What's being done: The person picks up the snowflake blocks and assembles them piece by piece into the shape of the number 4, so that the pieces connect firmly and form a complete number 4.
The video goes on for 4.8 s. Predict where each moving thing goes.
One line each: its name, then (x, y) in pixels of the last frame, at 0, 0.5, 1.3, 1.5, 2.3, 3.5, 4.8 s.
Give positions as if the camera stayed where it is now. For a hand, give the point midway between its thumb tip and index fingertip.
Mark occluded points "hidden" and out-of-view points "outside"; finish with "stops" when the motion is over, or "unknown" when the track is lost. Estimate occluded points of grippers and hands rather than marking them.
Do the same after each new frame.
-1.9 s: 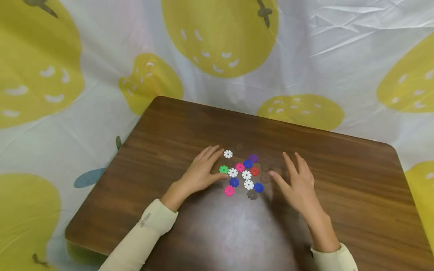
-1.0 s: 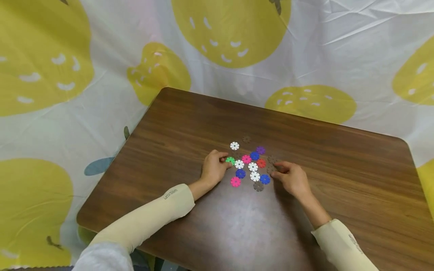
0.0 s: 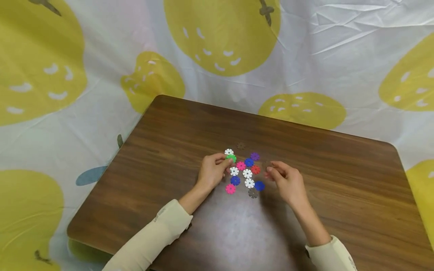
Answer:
green snowflake block: (231, 158) (239, 157) (250, 159) (251, 160) (241, 157) (241, 163) (242, 162)
brown snowflake block: (267, 172) (267, 167) (259, 157) (260, 158) (249, 158) stops
brown snowflake block: (267, 165) hidden hidden hidden hidden (268, 165) (276, 151)
left hand: (234, 158) (243, 157) (253, 161) (254, 161) (246, 158) (245, 164) (247, 163)
right hand: (268, 165) (273, 157) (263, 150) (263, 152) (267, 151) (269, 163) (277, 150)

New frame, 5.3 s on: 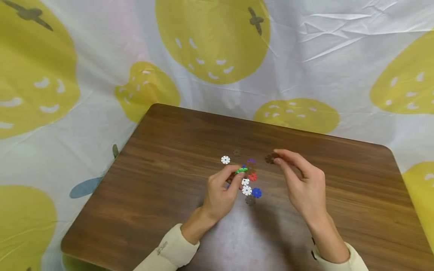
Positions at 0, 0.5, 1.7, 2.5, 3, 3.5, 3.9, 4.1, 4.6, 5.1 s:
green snowflake block: (241, 171) (243, 172) (234, 166) (233, 169) (233, 169) (233, 168) (233, 168) (233, 169) (232, 169) (235, 171)
brown snowflake block: (250, 167) (253, 169) (243, 166) (241, 167) (242, 168) (242, 167) (241, 167) (242, 167) (242, 168) (245, 169)
brown snowflake block: (271, 158) (263, 163) (252, 160) (249, 162) (251, 162) (251, 162) (250, 161) (250, 161) (250, 161) (253, 165)
red snowflake block: (253, 177) (253, 177) (253, 177) (253, 177) (253, 177) (252, 176) (257, 177) (258, 177) (264, 169) (270, 159)
left hand: (246, 171) (248, 172) (239, 167) (236, 170) (237, 170) (237, 169) (237, 169) (237, 169) (236, 170) (240, 172)
right hand: (273, 155) (268, 159) (264, 156) (261, 164) (255, 170) (251, 175) (254, 175) (255, 177) (262, 167) (272, 155)

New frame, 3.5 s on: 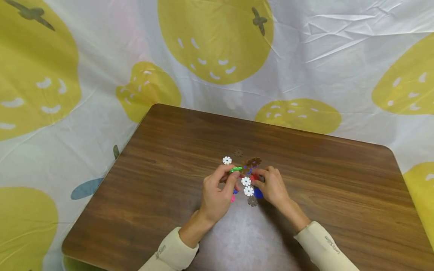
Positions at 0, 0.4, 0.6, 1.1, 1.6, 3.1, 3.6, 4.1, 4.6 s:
green snowflake block: (236, 169) (236, 169) (236, 170) (235, 170) (238, 173) (245, 177) (234, 185) (223, 180) (221, 180)
brown snowflake block: (245, 168) (245, 168) (245, 168) (245, 169) (248, 170) (254, 173) (240, 177) (230, 171) (228, 171)
brown snowflake block: (254, 163) (253, 162) (253, 162) (253, 162) (257, 166) (260, 168) (248, 172) (238, 167) (236, 166)
red snowflake block: (255, 177) (259, 178) (261, 178) (268, 170) (276, 161) (274, 163) (259, 169) (248, 164) (247, 164)
left hand: (240, 170) (240, 170) (240, 170) (239, 171) (243, 173) (249, 174) (251, 171) (242, 167) (239, 167)
right hand: (253, 175) (256, 176) (257, 178) (264, 168) (275, 156) (271, 158) (257, 163) (270, 157) (264, 160)

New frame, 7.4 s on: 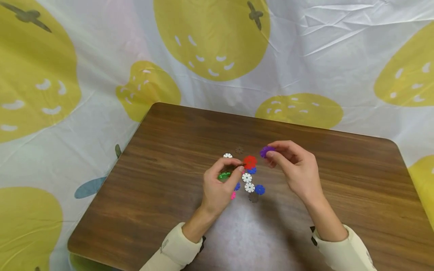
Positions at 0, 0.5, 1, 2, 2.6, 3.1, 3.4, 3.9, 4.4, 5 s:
purple snowflake block: (267, 152) (265, 154) (260, 155) (258, 151) (252, 152) stops
blue snowflake block: (252, 170) (252, 170) (252, 170) (252, 170) (252, 170) (252, 170) (252, 170) (246, 169) (250, 165) (253, 147)
right hand: (268, 150) (266, 153) (264, 155) (263, 151) (267, 148) (259, 156) (253, 163) (251, 167) (256, 163) (261, 149)

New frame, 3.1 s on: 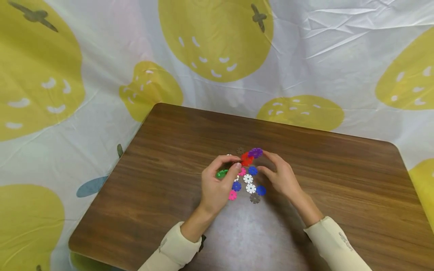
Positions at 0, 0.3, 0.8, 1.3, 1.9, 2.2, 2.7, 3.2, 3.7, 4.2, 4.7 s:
blue snowflake block: (253, 171) (253, 171) (252, 170) (256, 166) (264, 150) (268, 148) (274, 146) (272, 149) (269, 152) (264, 152) (268, 150)
right hand: (261, 157) (254, 164) (252, 167) (257, 164) (263, 150) (268, 146) (274, 142) (273, 145) (269, 146) (266, 146) (266, 144)

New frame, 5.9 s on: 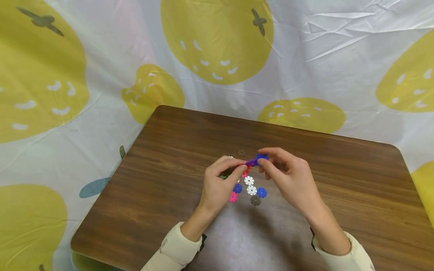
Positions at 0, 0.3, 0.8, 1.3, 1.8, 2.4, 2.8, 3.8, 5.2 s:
green snowflake block: (224, 178) (219, 175) (212, 175) (211, 176) (213, 175) (214, 177) (215, 177) (220, 179) hidden
red snowflake block: (246, 170) (243, 168) (234, 167) (233, 167) (234, 167) (236, 168) (239, 169) (243, 173) hidden
purple snowflake block: (252, 163) (246, 162) (238, 160) (237, 159) (237, 159) (239, 161) (241, 161) (247, 165) (248, 165)
blue snowflake block: (262, 160) (257, 158) (248, 156) (247, 155) (247, 154) (248, 155) (250, 156) (257, 160) (257, 166)
white snowflake block: (249, 181) (249, 181) (249, 181) (249, 181) (248, 179) (250, 174) (262, 156) (266, 152) (268, 164)
left hand: (248, 164) (243, 163) (235, 162) (234, 161) (235, 162) (237, 163) (238, 163) (243, 167) (244, 162)
right hand: (259, 156) (264, 151) (266, 154) (254, 166) (249, 177) (253, 171) (265, 155) (270, 151) (270, 163)

